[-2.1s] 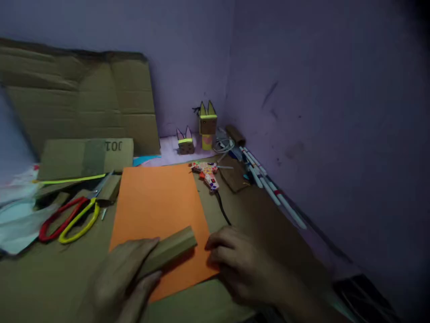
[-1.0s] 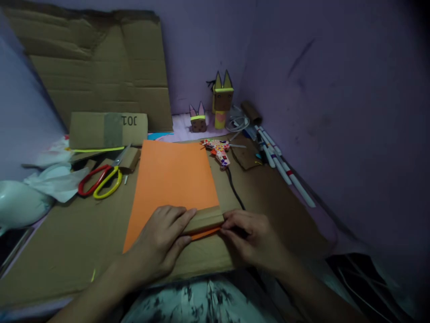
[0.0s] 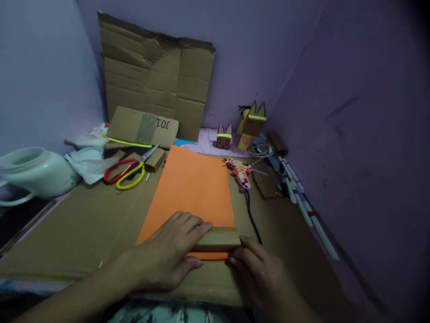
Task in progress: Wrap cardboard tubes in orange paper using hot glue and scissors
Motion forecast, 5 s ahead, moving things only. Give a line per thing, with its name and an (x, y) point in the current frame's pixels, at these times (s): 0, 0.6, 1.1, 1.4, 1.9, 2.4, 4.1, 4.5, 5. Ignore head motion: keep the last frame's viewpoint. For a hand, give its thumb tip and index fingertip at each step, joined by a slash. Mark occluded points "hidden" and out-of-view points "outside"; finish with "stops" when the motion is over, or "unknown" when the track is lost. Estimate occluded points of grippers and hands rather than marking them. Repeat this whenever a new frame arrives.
left hand: (197, 260)/(214, 230) (197, 246)/(215, 227) (200, 243)/(216, 232) (177, 237)/(195, 205) (162, 243)/(174, 240) (163, 240)/(171, 249) unknown
right hand: (236, 255)/(231, 260) (237, 250)/(236, 238) (220, 242)/(226, 217) (217, 237)/(227, 220) (217, 236)/(228, 223) (221, 241)/(227, 228) (246, 264)/(246, 219) (237, 261)/(234, 213) (242, 264)/(238, 218)

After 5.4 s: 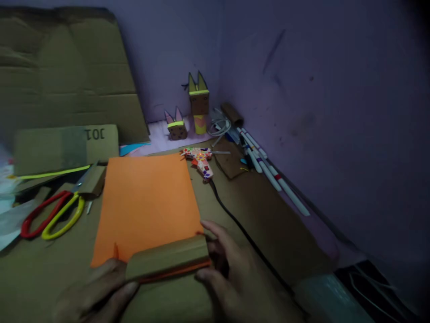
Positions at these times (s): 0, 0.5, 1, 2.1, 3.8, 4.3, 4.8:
orange paper sheet: (149, 208) (143, 207) (142, 207) (138, 211) (138, 212) (144, 211) (143, 211)
colorful patterned hot glue gun: (201, 160) (201, 160) (201, 160) (201, 160) hidden hidden (249, 191)
right hand: (206, 273)/(197, 223) (200, 259)/(199, 226) (196, 257)/(200, 228) (205, 176)/(210, 175) unknown

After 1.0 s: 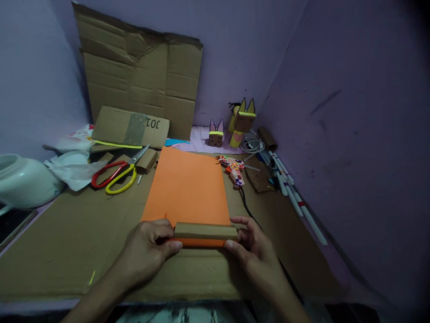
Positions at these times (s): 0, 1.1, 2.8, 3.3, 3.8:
colorful patterned hot glue gun: (233, 168) (233, 168) hidden hidden (282, 203)
right hand: (228, 242)/(230, 222) (242, 181)/(245, 182) unknown

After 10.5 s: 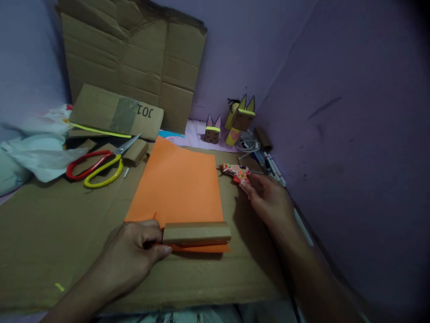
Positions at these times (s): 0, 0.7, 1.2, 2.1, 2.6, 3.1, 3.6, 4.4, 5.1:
brown cardboard tube: (197, 234) (196, 235) (197, 238) (195, 240) (195, 248) (197, 247) stops
orange paper sheet: (180, 188) (184, 188) (185, 190) (183, 190) (186, 195) stops
left hand: (167, 244)/(154, 259) (168, 240)/(159, 257) (170, 242)/(160, 258) (168, 245)/(155, 265) (171, 250)/(154, 272) (169, 250)/(153, 269) (168, 252)/(149, 270) (166, 253)/(148, 269) (165, 248)/(156, 264)
right hand: (246, 186)/(246, 179) (225, 258)/(234, 206) (225, 257)/(234, 210) (207, 187)/(201, 179) (231, 195)/(222, 187) (226, 271)/(238, 226) (226, 259)/(237, 223) stops

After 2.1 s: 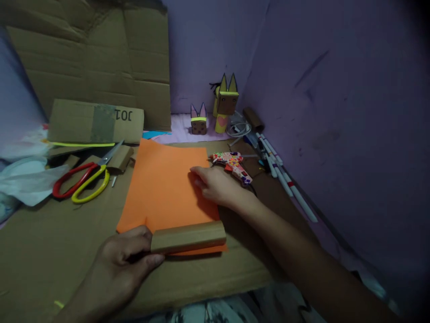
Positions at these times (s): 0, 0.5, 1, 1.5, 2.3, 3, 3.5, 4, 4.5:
brown cardboard tube: (188, 238) (188, 246) (190, 245) (190, 244) (192, 244) (192, 244) (192, 245) (191, 250) (191, 252)
orange paper sheet: (171, 190) (173, 194) (172, 194) (174, 194) (173, 194) (173, 194) (173, 194) (171, 198) (168, 201)
left hand: (159, 249)/(149, 270) (161, 254)/(147, 278) (160, 253)/(147, 275) (160, 256)/(142, 277) (158, 256)/(140, 276) (156, 252)/(150, 269) (154, 252)/(149, 269) (144, 252)/(146, 243) (132, 276)/(149, 258)
right hand: (197, 182)/(190, 175) (218, 187)/(208, 180) (223, 264)/(230, 217) (220, 253)/(229, 214) (219, 252)/(228, 215) (221, 250)/(228, 217) (220, 252)/(226, 217) (222, 255)/(224, 219) (223, 256)/(224, 219)

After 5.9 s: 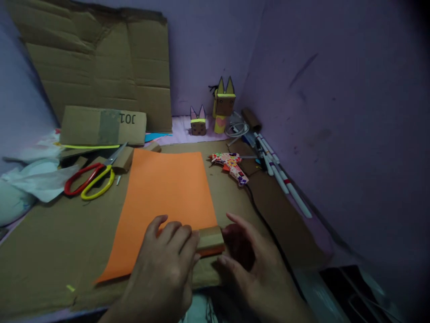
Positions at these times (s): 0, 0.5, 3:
brown cardboard tube: (190, 240) (194, 231) (193, 270)
orange paper sheet: (166, 202) (169, 193) (173, 211)
left hand: (193, 247)/(203, 238) (191, 235)/(199, 226) (143, 242)/(151, 223)
right hand: (223, 255)/(225, 217) (222, 249)/(218, 220) (233, 235)/(221, 228)

